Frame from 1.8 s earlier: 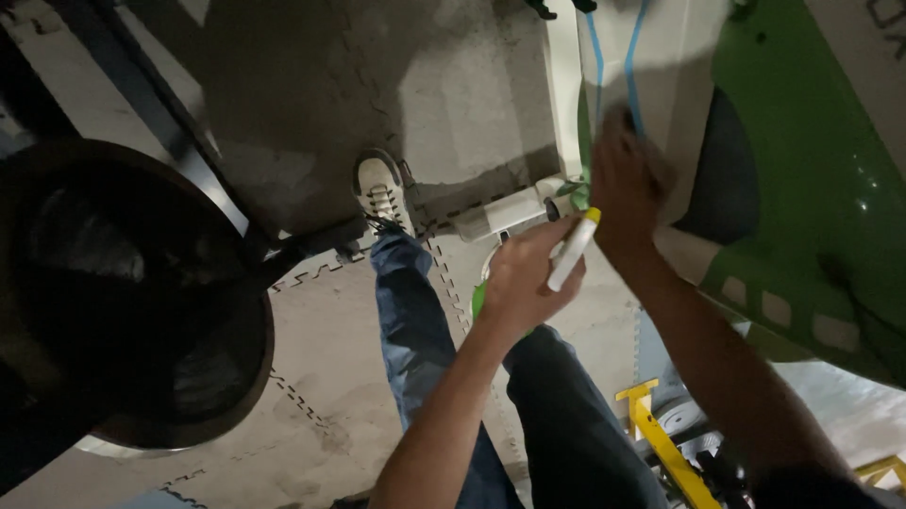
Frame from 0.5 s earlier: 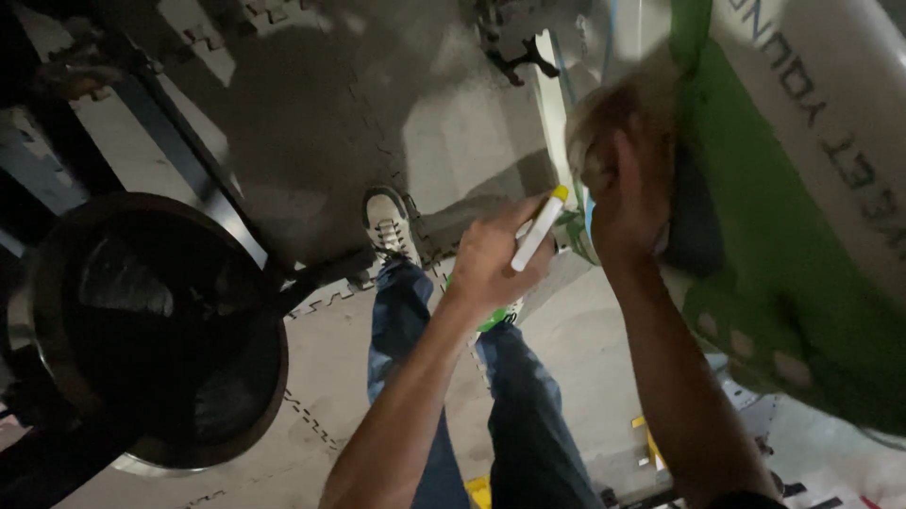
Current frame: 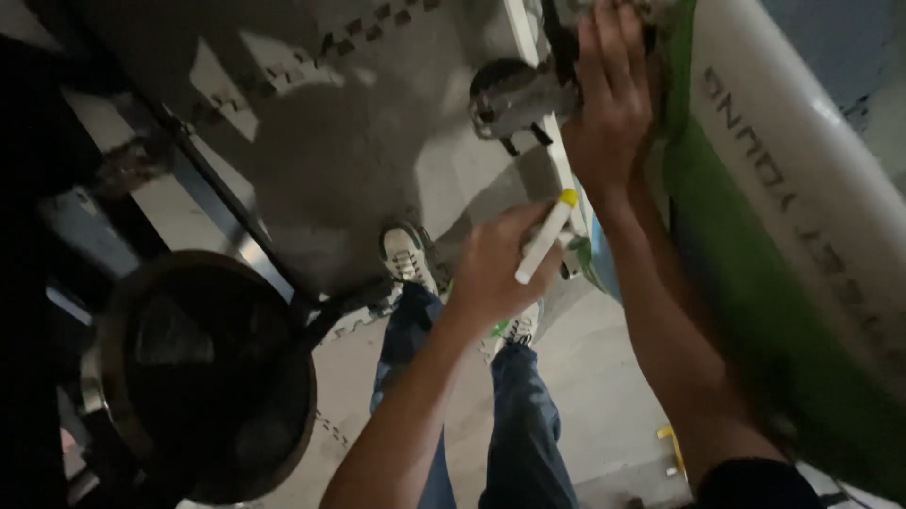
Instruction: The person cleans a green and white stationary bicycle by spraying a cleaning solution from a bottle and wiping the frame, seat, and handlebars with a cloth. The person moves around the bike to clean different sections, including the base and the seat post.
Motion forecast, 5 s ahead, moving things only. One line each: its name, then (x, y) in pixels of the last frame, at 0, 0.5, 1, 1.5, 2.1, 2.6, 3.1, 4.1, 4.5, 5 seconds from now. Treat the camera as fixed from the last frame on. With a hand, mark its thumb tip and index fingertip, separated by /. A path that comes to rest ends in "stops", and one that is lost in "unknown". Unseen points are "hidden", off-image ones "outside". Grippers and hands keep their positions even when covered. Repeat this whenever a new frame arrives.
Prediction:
green spray bottle with white and yellow nozzle: (515, 283) (512, 239) (521, 215) (508, 219) (510, 218) (513, 144) (479, 143) (458, 64) (420, 36) (385, 12)
dirty beige cleaning cloth: (623, 35) (627, 45) outside outside outside outside outside outside outside outside
left hand: (559, 244)/(560, 206) (548, 196)/(546, 159) (567, 160)/(563, 115) (561, 154)/(557, 130) (569, 137)/(570, 129) (573, 35)/(582, 21) (527, 59)/(532, 16) outside outside outside
right hand: (599, 68)/(582, 30) (619, 81)/(601, 49) outside (587, 19)/outside (581, 22)/outside outside outside outside outside outside

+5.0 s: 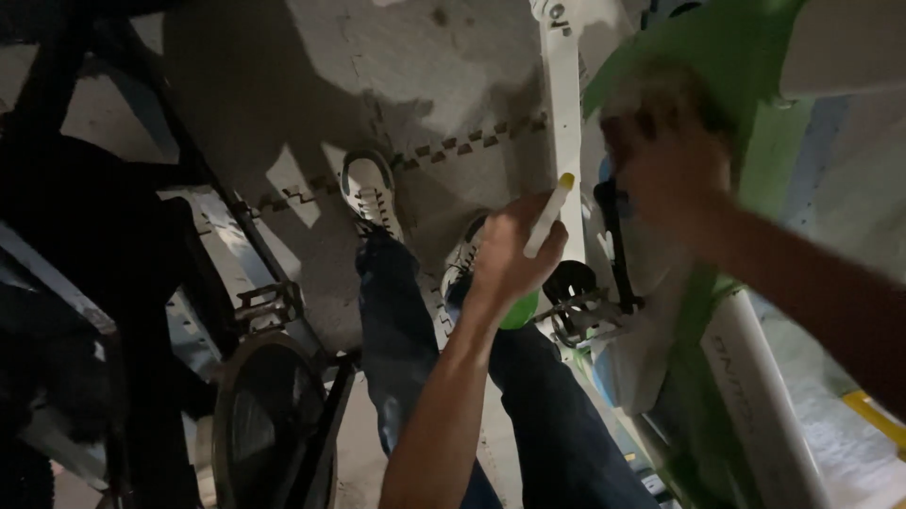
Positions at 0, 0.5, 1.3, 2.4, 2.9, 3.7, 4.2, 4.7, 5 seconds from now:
green spray bottle with white and yellow nozzle: (525, 274) (529, 274) (552, 256) (539, 250) (521, 234) (497, 170) (518, 105) (501, 99) (497, 84)
dirty beige cleaning cloth: (658, 113) (634, 109) (664, 53) (676, 17) (612, 38) (611, 9) outside outside outside
left hand: (559, 224)/(560, 207) (560, 225)/(564, 200) (585, 199)/(585, 194) (567, 199)/(570, 181) (545, 186)/(543, 187) (531, 127)/(533, 107) (552, 49)/(555, 28) (530, 52)/(531, 39) (525, 18)/(526, 21)
right hand: (631, 178)/(624, 139) (606, 175)/(590, 121) (659, 109)/(658, 98) (643, 82)/(657, 52) (593, 105)/(594, 70) (596, 45)/(602, 30) outside outside (533, 24)/outside

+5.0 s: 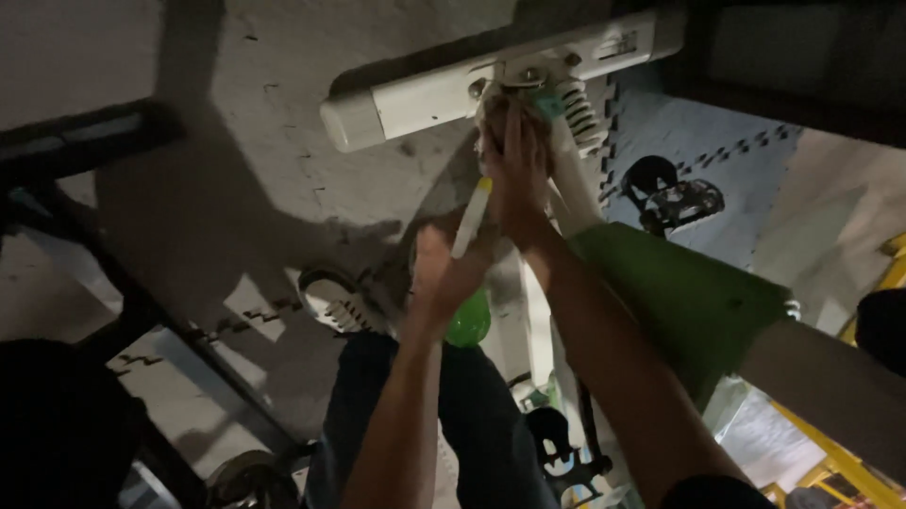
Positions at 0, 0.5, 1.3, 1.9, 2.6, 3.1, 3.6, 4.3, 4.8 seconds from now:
green spray bottle with white and yellow nozzle: (466, 286) (447, 276) (417, 258) (389, 267) (370, 276) (355, 272) (383, 277) (440, 313) (436, 321)
dirty beige cleaning cloth: (510, 120) (496, 159) (448, 71) (429, 89) (353, 101) (368, 120) (413, 136) (532, 242) (532, 214)
left hand: (491, 226)/(492, 218) (461, 214)/(462, 205) (423, 209)/(421, 183) (386, 208)/(389, 200) (367, 219)/(361, 192) (379, 222)/(364, 182) (426, 244)/(406, 201) (495, 272)/(484, 251) (484, 295)/(477, 260)
right hand: (495, 161)/(483, 123) (477, 191)/(475, 169) (438, 115)/(434, 77) (414, 131)/(407, 115) (361, 133)/(331, 102) (440, 122)/(441, 83) (461, 172)/(471, 148) (507, 229)/(518, 214) (502, 233)/(517, 228)

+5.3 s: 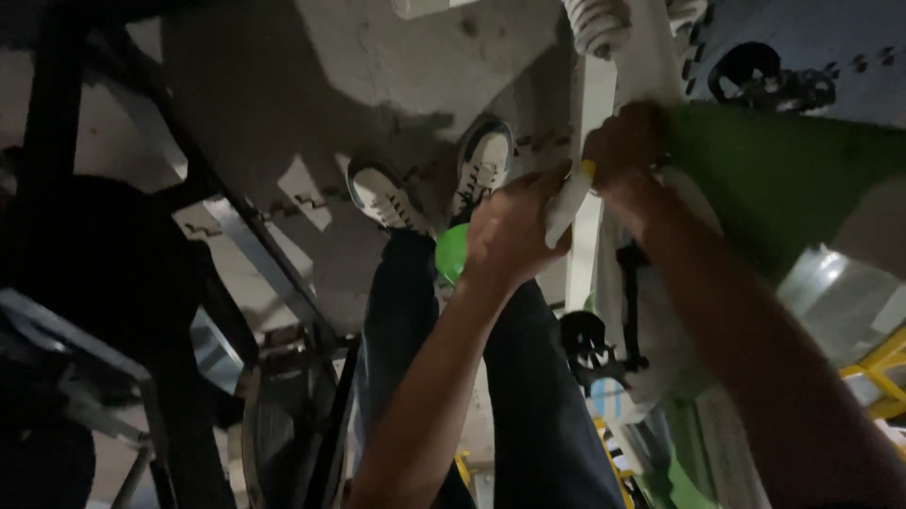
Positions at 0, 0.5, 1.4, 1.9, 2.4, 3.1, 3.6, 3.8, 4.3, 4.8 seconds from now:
green spray bottle with white and yellow nozzle: (495, 239) (507, 313) (562, 411) (594, 480) (610, 499) outside outside outside outside hidden
dirty beige cleaning cloth: (637, 127) (659, 188) (703, 329) (765, 268) (791, 324) (741, 353) outside outside outside outside
left hand: (567, 224)/(568, 164) (578, 293)/(592, 241) (630, 391)/(640, 343) (672, 456)/(698, 412) (704, 480)/(708, 433) outside outside outside outside unknown
right hand: (568, 143)/(567, 144) (642, 223)/(641, 197) (690, 358)/(687, 331) (721, 291)/(754, 262) (731, 345)/(788, 303) (708, 389)/(747, 347) outside outside outside outside

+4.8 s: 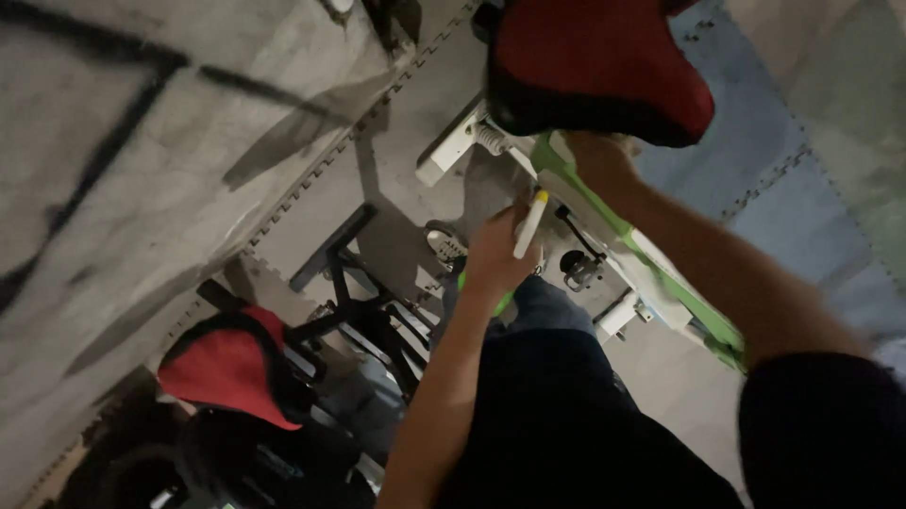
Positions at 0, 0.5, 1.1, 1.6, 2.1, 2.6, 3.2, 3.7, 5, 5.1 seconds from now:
green spray bottle with white and yellow nozzle: (501, 269) (515, 288) (621, 308) (636, 291) (619, 252) (616, 253) (614, 252) (629, 274) (610, 274) (605, 274)
dirty beige cleaning cloth: (602, 144) (652, 185) (703, 285) (660, 255) (674, 272) (609, 262) (620, 272) (685, 325) (651, 299) (638, 285)
left hand: (537, 243)/(533, 212) (551, 244)/(541, 249) (666, 311)/(675, 286) (672, 300)/(683, 282) (648, 273)/(657, 264) (634, 279)/(637, 272) (628, 276)/(635, 270) (644, 292)/(650, 290) (620, 292)/(625, 291) (616, 292)/(618, 290)
right hand: (579, 138)/(568, 104) (626, 208)/(620, 171) (695, 306)/(704, 275) (643, 260)/(649, 237) (649, 276)/(673, 260) (615, 264)/(625, 269) (621, 269)/(637, 281) (685, 318)/(689, 319) (640, 296)/(649, 310) (631, 283)/(634, 289)

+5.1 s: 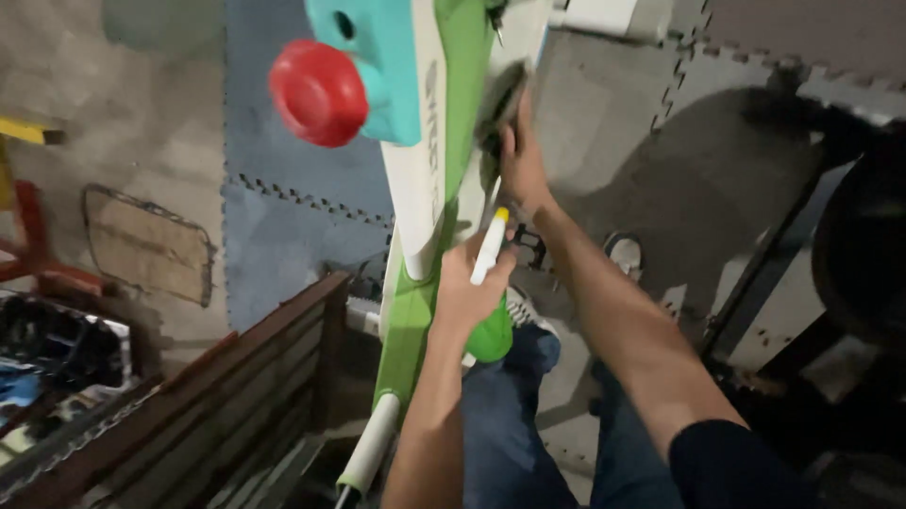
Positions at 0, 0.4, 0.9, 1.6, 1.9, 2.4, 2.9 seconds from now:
green spray bottle with white and yellow nozzle: (487, 303) (498, 278) (514, 264) (517, 281) (506, 299) (479, 374) (449, 505)
dirty beige cleaning cloth: (504, 106) (522, 129) (506, 139) (498, 137) (493, 173) (528, 164) (637, 291)
left hand: (510, 253)/(509, 235) (523, 209)/(518, 204) (548, 195)/(537, 207) (544, 220)/(532, 204) (522, 240)/(513, 224) (496, 294)/(491, 276) (490, 421)/(485, 342)
right hand: (505, 125)/(513, 103) (518, 140)/(526, 123) (510, 138)/(503, 137) (495, 146)/(496, 139) (497, 182)/(492, 179) (534, 174)/(544, 151) (647, 281)/(652, 281)

